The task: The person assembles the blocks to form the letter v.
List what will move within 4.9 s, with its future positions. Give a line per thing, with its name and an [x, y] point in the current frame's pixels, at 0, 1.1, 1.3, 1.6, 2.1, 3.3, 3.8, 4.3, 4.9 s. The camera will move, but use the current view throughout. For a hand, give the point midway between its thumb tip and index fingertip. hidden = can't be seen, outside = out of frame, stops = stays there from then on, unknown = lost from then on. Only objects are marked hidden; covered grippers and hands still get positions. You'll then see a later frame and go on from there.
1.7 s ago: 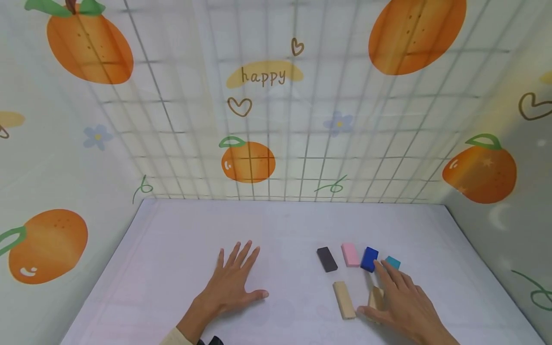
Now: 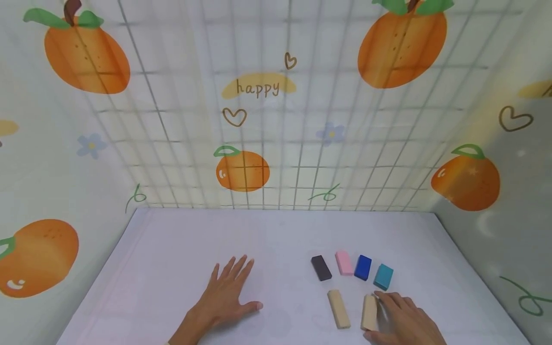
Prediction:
left hand: [275, 276] [279, 277] [280, 277] [283, 275] [292, 275] [313, 278] [318, 277] [325, 280] [331, 286]

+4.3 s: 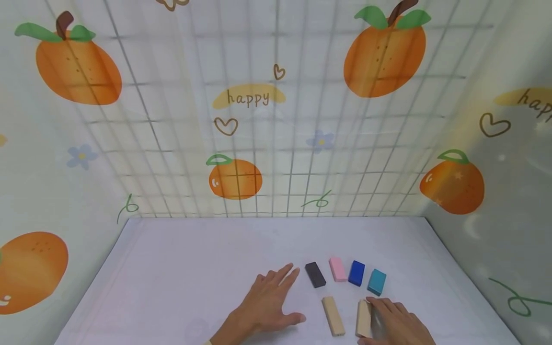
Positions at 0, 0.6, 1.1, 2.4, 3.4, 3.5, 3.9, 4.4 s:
left hand: [318, 285] [325, 292] [333, 295] [345, 299] [354, 307] [353, 309] stops

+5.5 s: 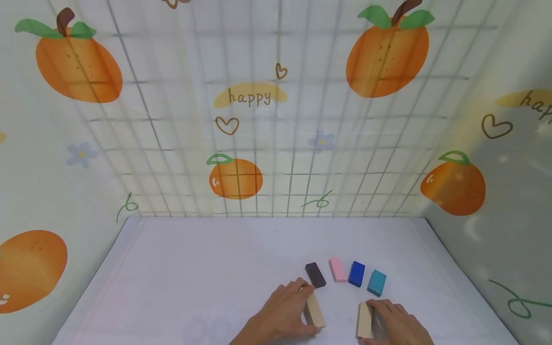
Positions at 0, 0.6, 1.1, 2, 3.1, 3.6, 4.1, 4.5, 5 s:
long plain wooden block: [315, 310] [300, 310] [287, 308] [277, 321] [278, 319] [278, 314] stops
long plain wooden block: [364, 320] [364, 320] [364, 320] [364, 320] [364, 320] [364, 320] [365, 321] [360, 319] [344, 313]
left hand: [332, 302] [319, 302] [308, 301] [298, 314] [298, 311] stops
right hand: [376, 318] [375, 317] [376, 317] [375, 317] [375, 317] [375, 317] [375, 317] [372, 315] [357, 311]

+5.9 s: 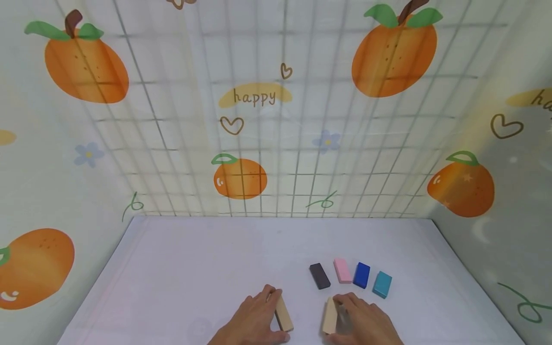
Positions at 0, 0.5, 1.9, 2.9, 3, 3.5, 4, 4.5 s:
long plain wooden block: [329, 315] [321, 317] [307, 319] stops
left hand: [303, 307] [303, 307] [308, 307] [311, 311] stops
right hand: [344, 313] [335, 315] [324, 315] stops

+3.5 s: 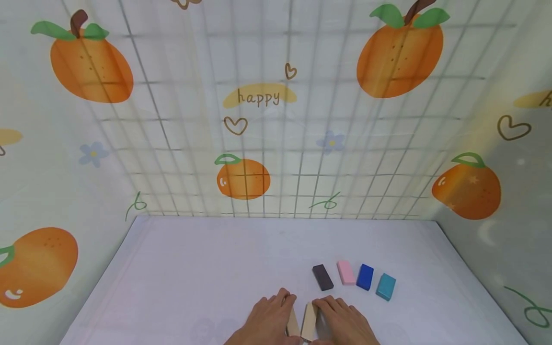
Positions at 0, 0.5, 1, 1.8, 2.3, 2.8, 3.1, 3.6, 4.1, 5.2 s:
left hand: [315, 312] [316, 312] [316, 312] [325, 321] [333, 330] [331, 330] [330, 331] [330, 332] [330, 330] [328, 321]
right hand: [326, 317] [327, 317] [327, 316] [353, 303] [380, 291] [391, 286] [395, 288] [399, 285] stops

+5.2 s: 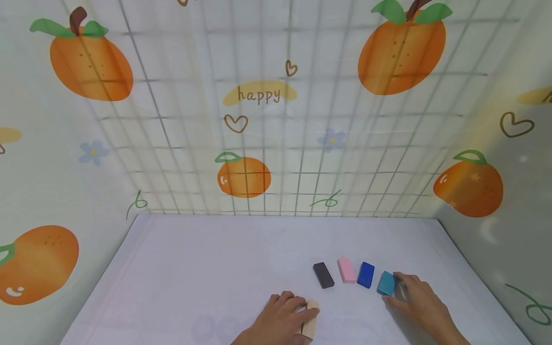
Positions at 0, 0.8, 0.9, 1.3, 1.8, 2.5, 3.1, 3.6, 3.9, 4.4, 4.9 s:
teal block: [386, 284] [386, 283] [386, 283] [379, 285] [359, 290] [340, 291] [329, 288] [321, 285] [318, 286] [317, 288] [315, 289]
black block: [323, 275] [323, 275] [323, 275] [323, 275] [323, 275] [323, 275] [318, 274] [313, 271] stops
right hand: [401, 284] [400, 284] [400, 285] [391, 283] [374, 289] [357, 288] [345, 285] [338, 282] [335, 282] stops

